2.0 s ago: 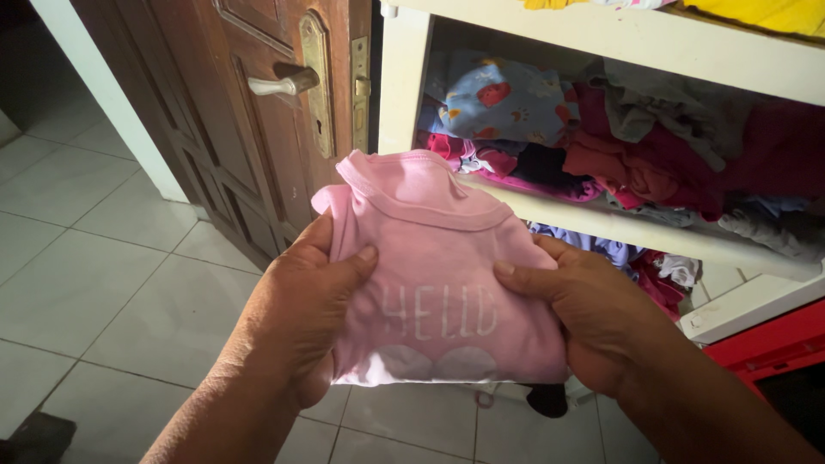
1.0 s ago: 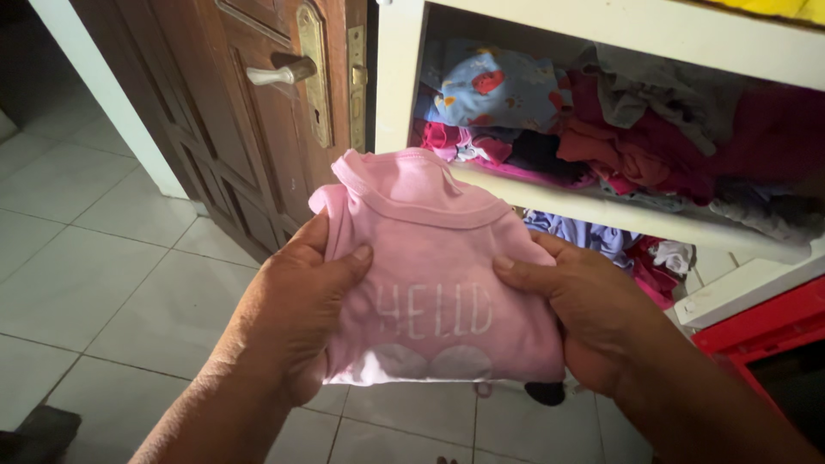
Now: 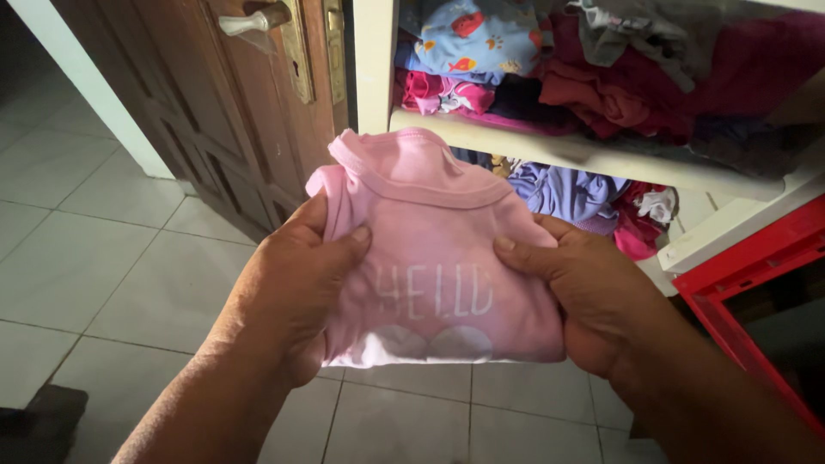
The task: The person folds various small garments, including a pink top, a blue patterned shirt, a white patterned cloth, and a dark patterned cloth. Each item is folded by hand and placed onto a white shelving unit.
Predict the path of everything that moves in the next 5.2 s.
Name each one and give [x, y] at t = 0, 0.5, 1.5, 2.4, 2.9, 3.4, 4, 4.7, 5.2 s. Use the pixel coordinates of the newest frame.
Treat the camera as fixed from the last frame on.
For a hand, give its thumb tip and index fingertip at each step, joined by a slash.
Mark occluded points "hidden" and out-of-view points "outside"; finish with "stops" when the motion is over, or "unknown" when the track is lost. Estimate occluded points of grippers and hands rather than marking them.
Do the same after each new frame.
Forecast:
pink HELLO top: [432, 255] [446, 258] [449, 272] [395, 311] [350, 338] [259, 435] outside outside outside
left hand: [369, 225]/[383, 187] [379, 226]/[389, 190] [379, 246]/[385, 198] [313, 297]/[316, 243] [249, 348]/[255, 290] outside/[123, 399] outside outside outside
right hand: [501, 233]/[485, 220] [520, 239]/[497, 227] [518, 242]/[493, 232] [466, 270]/[445, 255] [423, 291]/[400, 276] [329, 364]/[302, 337] outside outside outside

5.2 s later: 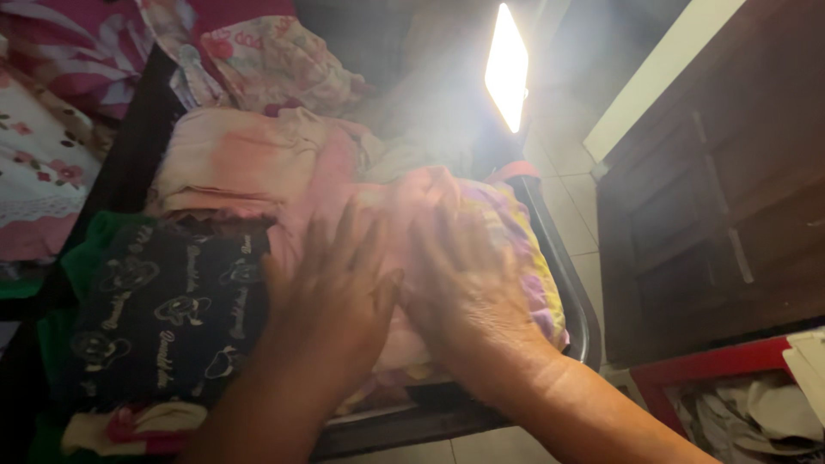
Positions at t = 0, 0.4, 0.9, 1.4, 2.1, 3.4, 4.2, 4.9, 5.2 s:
pink HELLO top: [393, 264] [407, 264] [363, 268] [363, 268] hidden hidden hidden hidden hidden
left hand: [398, 274]/[381, 206] [426, 280]/[384, 215] [533, 302]/[543, 247] [773, 326]/[764, 237] outside outside outside outside outside
right hand: [411, 294]/[418, 227] [417, 312]/[427, 244] [538, 329]/[535, 263] [758, 372]/[805, 314] outside outside outside outside outside

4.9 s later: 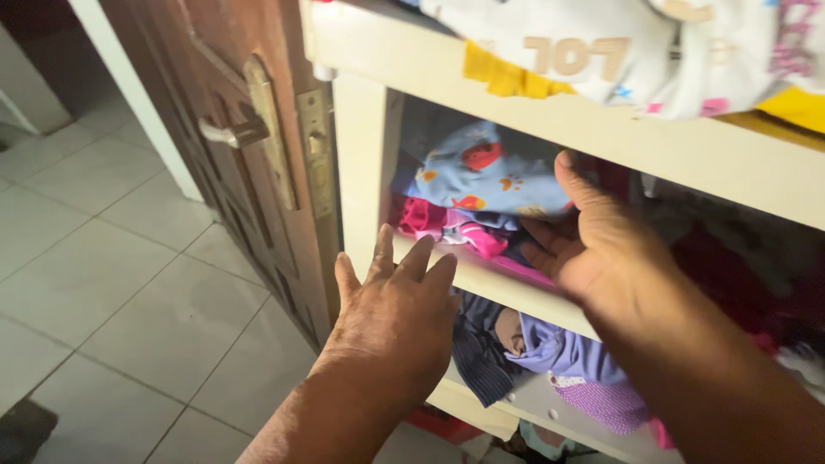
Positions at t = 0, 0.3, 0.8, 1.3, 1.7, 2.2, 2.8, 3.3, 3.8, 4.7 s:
blue cat-patterned shirt: [492, 173] [493, 168] [482, 206] [488, 238] [470, 246] [445, 269] [364, 338] [479, 264] [472, 253] [424, 394]
left hand: [447, 305]/[444, 265] [459, 247]/[444, 259] [370, 191]/[426, 213] [304, 204]/[448, 197] [308, 200]/[418, 182] [359, 215]/[419, 204] [389, 203]/[440, 205] [390, 208]/[449, 216] [422, 260]/[440, 235] [365, 310]/[360, 305]
right hand: [559, 168]/[561, 185] [564, 180]/[563, 185] [522, 248]/[533, 208] [564, 248]/[528, 218] [536, 264]/[519, 251] [469, 341]/[491, 294] [458, 376]/[459, 327] [534, 253]/[505, 251] [541, 247]/[508, 244] [519, 370]/[495, 348]

